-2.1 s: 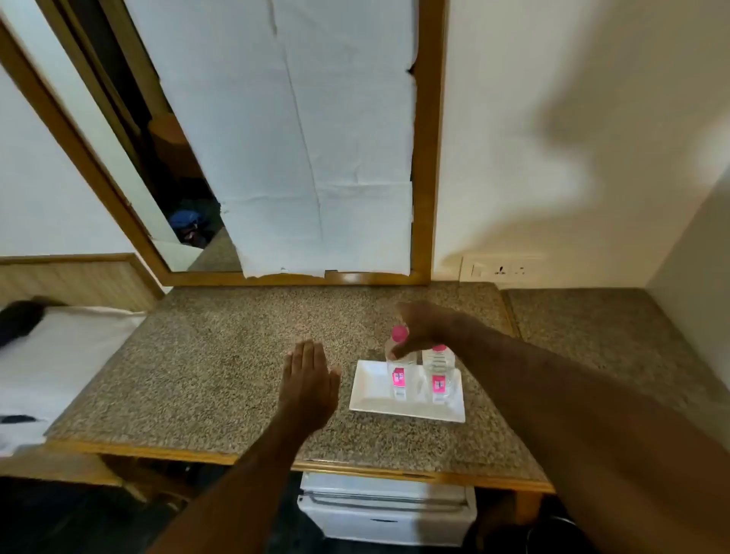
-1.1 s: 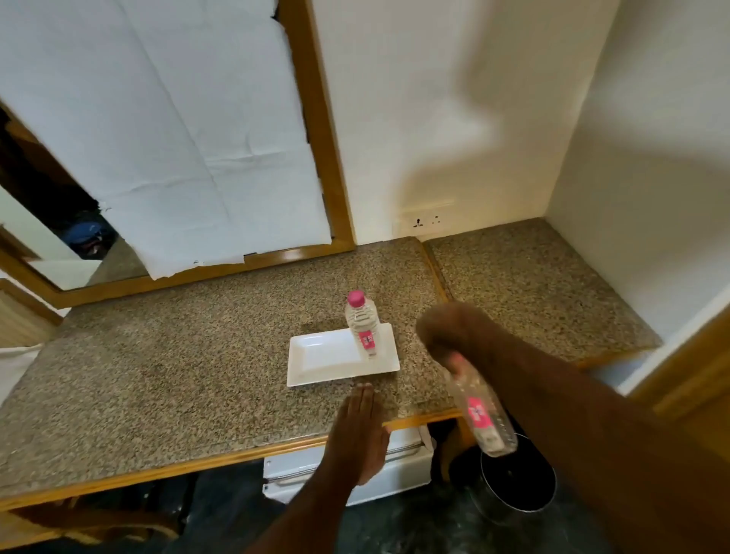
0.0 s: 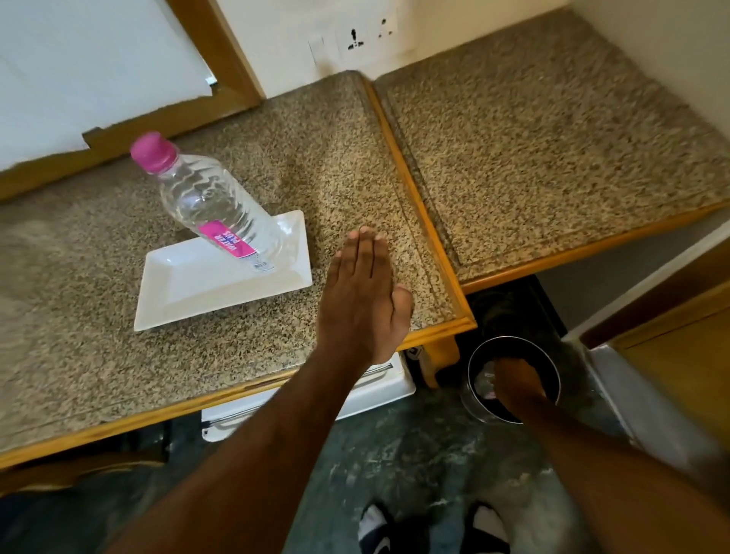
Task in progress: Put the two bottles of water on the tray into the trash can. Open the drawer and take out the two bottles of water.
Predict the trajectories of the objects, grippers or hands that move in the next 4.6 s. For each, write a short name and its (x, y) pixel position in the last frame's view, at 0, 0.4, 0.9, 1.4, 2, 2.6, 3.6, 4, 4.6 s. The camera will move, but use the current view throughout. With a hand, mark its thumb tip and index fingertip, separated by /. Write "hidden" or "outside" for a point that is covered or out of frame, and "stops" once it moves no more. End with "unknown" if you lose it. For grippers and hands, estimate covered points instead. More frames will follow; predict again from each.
clear water bottle with pink cap: (487, 380) (509, 371) stops
white mini fridge door: (363, 391) (363, 391) (363, 391) (298, 415) (293, 410) (302, 420) (366, 484) (392, 486) (392, 486)
left hand: (396, 287)/(378, 240) (398, 283)/(378, 239) (268, 500)/(235, 464) (241, 440)/(226, 417) (233, 439)/(228, 421) (235, 456)/(236, 447) (303, 467)/(302, 460) (346, 472)/(361, 456) (339, 465)/(340, 443)
right hand: (498, 372)/(501, 362) (482, 425)/(478, 411) (367, 434)/(363, 419) (319, 414)/(314, 392) (310, 399)/(310, 384) (303, 420)/(313, 408) (349, 424)/(349, 404) (367, 412)/(372, 405) (357, 412)/(359, 409)

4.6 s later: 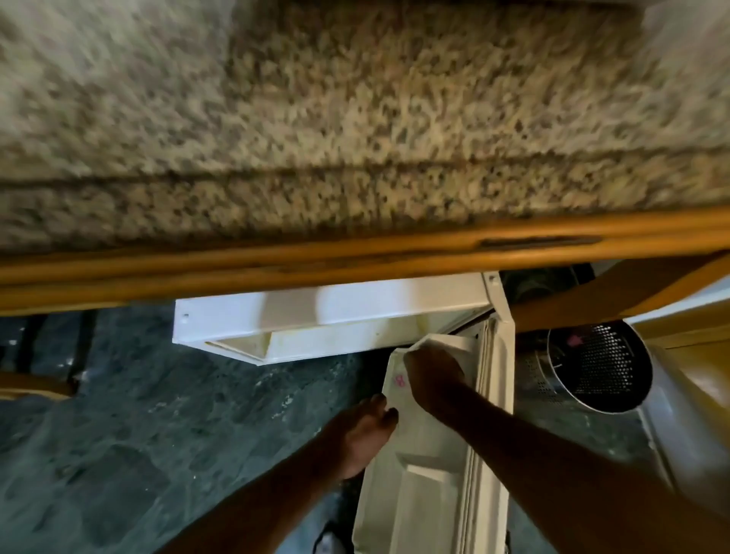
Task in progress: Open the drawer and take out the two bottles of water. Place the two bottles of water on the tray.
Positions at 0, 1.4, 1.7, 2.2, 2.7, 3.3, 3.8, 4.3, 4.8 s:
white mini fridge door: (445, 468) (445, 468) (438, 480) (374, 429) (348, 359) (349, 358) (393, 453) stops
clear water bottle with pink cap: hidden (293, 533) (265, 521) (134, 517) (126, 484) (191, 443) hidden hidden hidden
clear water bottle with pink cap: (403, 378) outside outside (431, 510) (382, 425) (391, 416) hidden hidden hidden
left hand: (392, 440)/(384, 407) (307, 546)/(283, 514) (280, 528)/(251, 511) (132, 514)/(100, 511) (129, 473)/(90, 481) (192, 430)/(159, 429) unknown
right hand: (419, 369)/(417, 365) (539, 503)/(530, 474) (525, 539)/(515, 500) (433, 507)/(438, 473) (382, 411)/(382, 390) (389, 397)/(383, 368) unknown

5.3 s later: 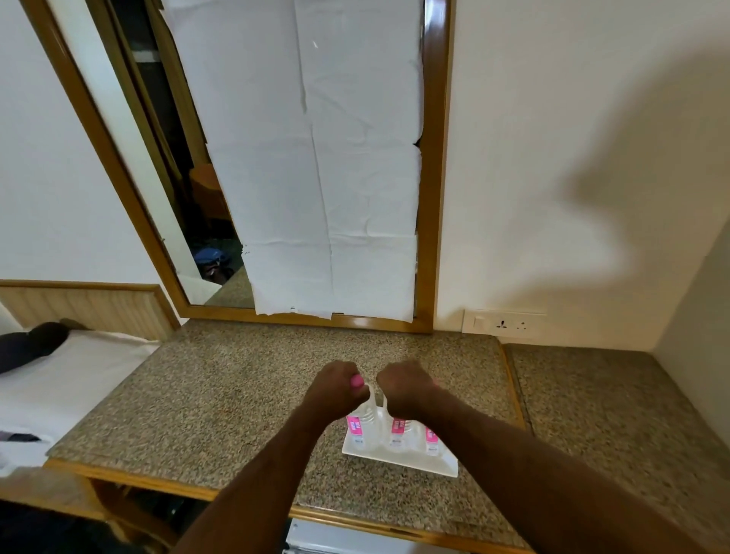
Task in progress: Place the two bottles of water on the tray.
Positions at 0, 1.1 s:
left hand: (363, 388)/(353, 387) (383, 385)/(370, 382)

